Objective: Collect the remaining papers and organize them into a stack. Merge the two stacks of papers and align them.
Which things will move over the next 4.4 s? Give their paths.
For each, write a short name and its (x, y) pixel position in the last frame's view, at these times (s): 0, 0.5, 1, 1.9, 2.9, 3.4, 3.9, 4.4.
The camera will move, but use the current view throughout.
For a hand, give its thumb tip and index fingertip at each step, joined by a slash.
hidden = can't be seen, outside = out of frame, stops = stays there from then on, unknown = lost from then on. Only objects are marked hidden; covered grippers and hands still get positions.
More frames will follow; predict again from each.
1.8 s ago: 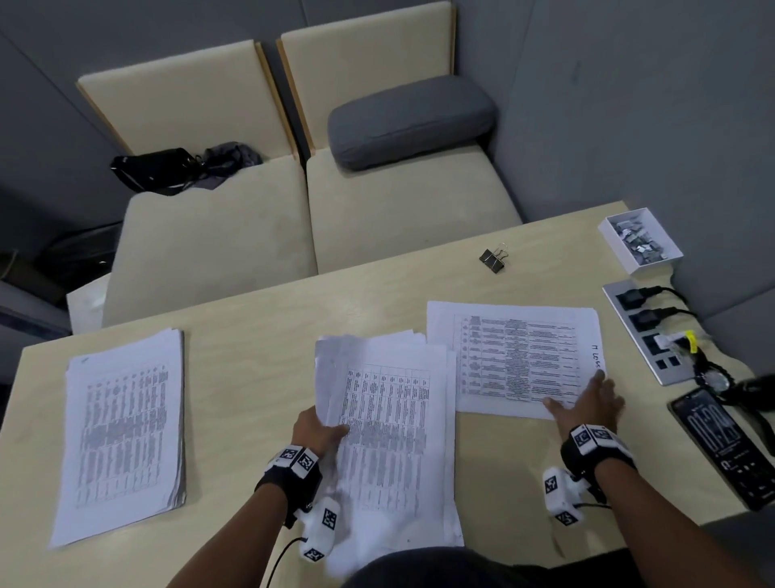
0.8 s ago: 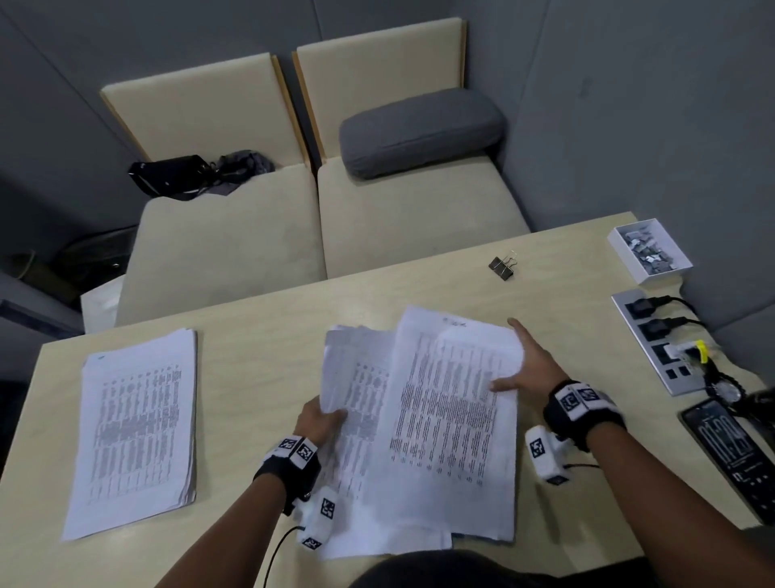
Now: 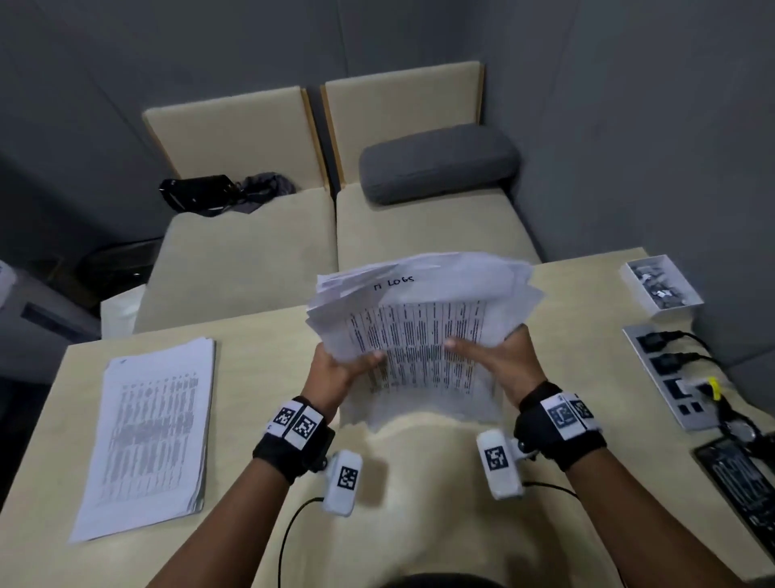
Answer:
loose stack of printed papers: (421, 339) (407, 355) (404, 359) (414, 355) (414, 377) (411, 376) (413, 378) (280, 370)
left hand: (384, 358)/(377, 339) (369, 364)/(357, 331) (383, 354)/(381, 335) (352, 367)/(336, 347) (337, 352)/(340, 359) (334, 354)/(338, 361) (355, 355)/(346, 345) (219, 386)/(215, 389)
right hand: (447, 347)/(461, 325) (439, 357)/(469, 310) (395, 349)/(388, 297) (480, 355)/(485, 341) (495, 351)/(473, 357) (479, 347)/(478, 351) (477, 373)/(475, 366) (383, 340)/(391, 305)

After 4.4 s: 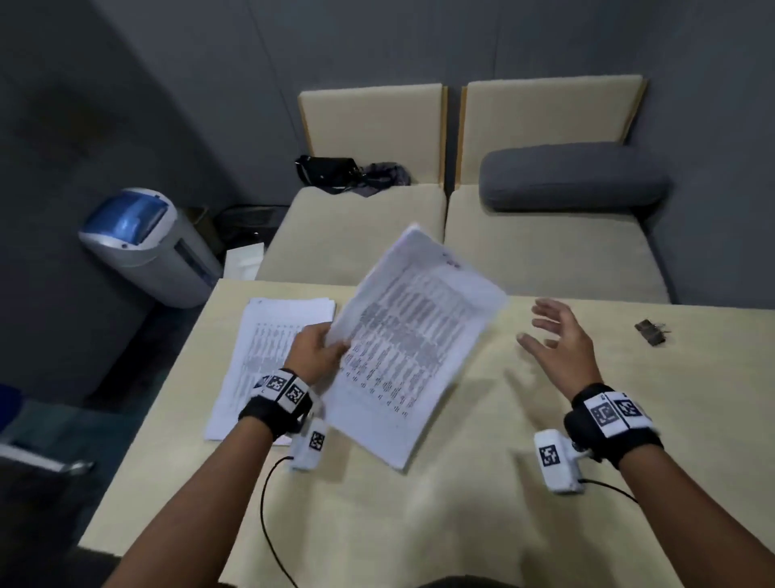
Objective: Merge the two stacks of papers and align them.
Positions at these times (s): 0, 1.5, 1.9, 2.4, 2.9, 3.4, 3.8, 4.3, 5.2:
loose stack of printed papers: (409, 342) (421, 401) (481, 347) (501, 359) (492, 366) (496, 344) (487, 336) (489, 386) (488, 391)
left hand: (356, 341)/(351, 343) (383, 415)/(367, 406) (439, 361)/(430, 348) (459, 344)/(447, 323) (471, 341)/(459, 320) (417, 367)/(386, 319) (413, 332)/(407, 309) (423, 383)/(420, 363) (420, 375)/(413, 371)
right hand: (520, 339)/(535, 306) (450, 406)/(467, 392) (499, 357)/(519, 329) (531, 364)/(556, 317) (490, 323)/(490, 322) (538, 305)/(557, 305) (565, 355)/(577, 335) (558, 400)/(571, 369) (564, 392)/(569, 378)

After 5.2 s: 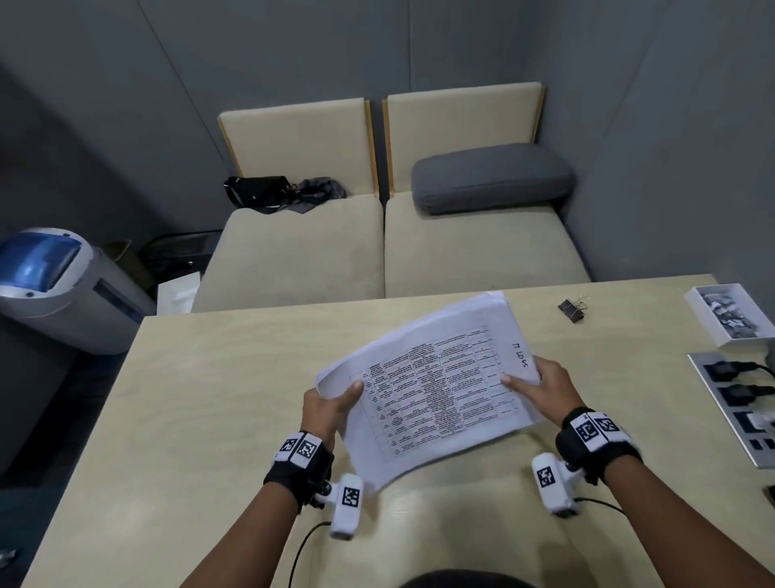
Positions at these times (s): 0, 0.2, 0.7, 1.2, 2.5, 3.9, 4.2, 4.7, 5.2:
loose stack of printed papers: (431, 390) (437, 379) (436, 358) (442, 358) (443, 355) stops
left hand: (364, 386)/(357, 382) (357, 374)/(361, 369) (398, 348)/(392, 333) (411, 367)/(402, 337) (362, 324)/(358, 329) (340, 301)/(382, 305) (338, 296)/(377, 294) (413, 336)/(377, 301) (408, 321)/(396, 302)
right hand: (500, 379)/(503, 365) (502, 362)/(503, 346) (495, 314)/(510, 280) (461, 367)/(470, 342) (466, 346)/(475, 325) (458, 353)/(473, 319) (467, 332)/(483, 313) (466, 336)/(485, 314) (465, 344)/(490, 315)

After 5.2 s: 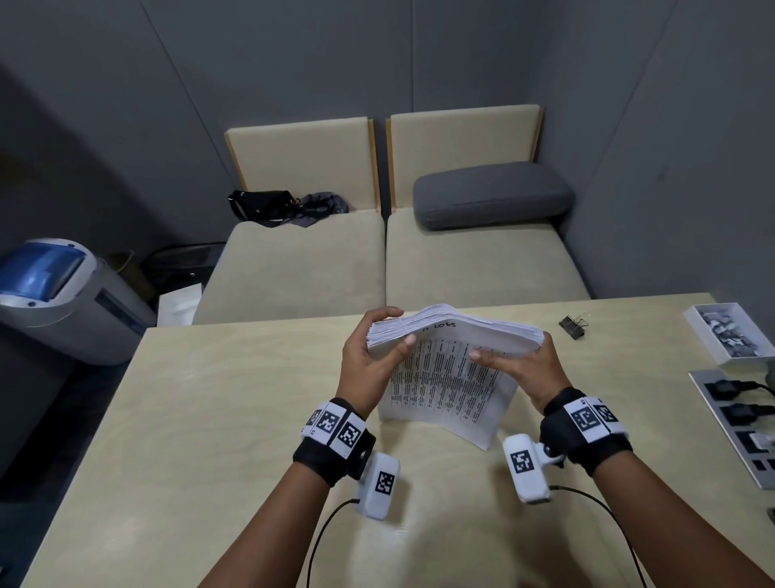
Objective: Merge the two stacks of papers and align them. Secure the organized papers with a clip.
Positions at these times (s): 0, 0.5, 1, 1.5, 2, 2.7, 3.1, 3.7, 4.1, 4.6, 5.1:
loose stack of printed papers: (451, 370) (449, 370) (466, 458) (470, 465) (467, 461) (467, 460) (467, 464) (470, 484) stops
black binder clip: (573, 327) (573, 327) (573, 327) (573, 327) (569, 327) (540, 364) (567, 378) (512, 364) (478, 377) (470, 374) (470, 389)
left hand: (412, 336)/(400, 318) (413, 334)/(405, 322) (431, 367)/(421, 357) (441, 375)/(437, 377) (438, 373)/(436, 376) (439, 371)/(437, 377) (438, 372)/(436, 378) (445, 388)/(446, 392) stops
right hand: (468, 361)/(493, 331) (474, 348)/(498, 327) (481, 386)/(499, 368) (477, 399)/(496, 394) (565, 315)/(585, 311) (547, 351)/(546, 351) (560, 379)/(582, 367) (518, 350)/(517, 353) (475, 367)/(475, 347) (473, 367)/(471, 356) (472, 381)/(473, 373)

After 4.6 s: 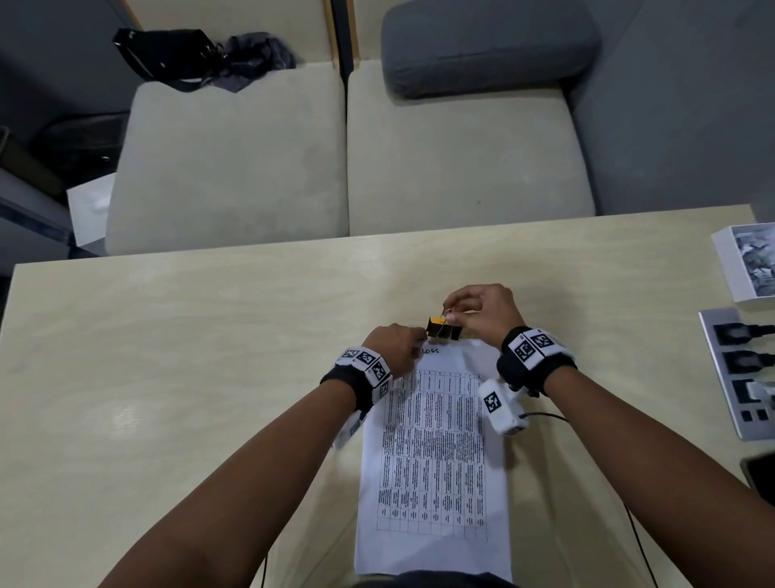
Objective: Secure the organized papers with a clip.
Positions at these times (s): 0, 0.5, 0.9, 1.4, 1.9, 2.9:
loose stack of printed papers: (434, 455) (434, 457) (433, 459) (428, 460) (414, 467) outside
black binder clip: (443, 327) (442, 345) (438, 346) (418, 348) (409, 370) outside
left hand: (417, 344)/(418, 344) (416, 347)/(414, 349) (412, 348)/(418, 344) (391, 363)/(389, 347) (351, 468)/(344, 457) outside
right hand: (448, 321)/(447, 306) (446, 335)/(447, 329) (440, 335)/(444, 330) (438, 362)/(437, 330) (439, 464)/(446, 426) (26, 406)/(39, 333)

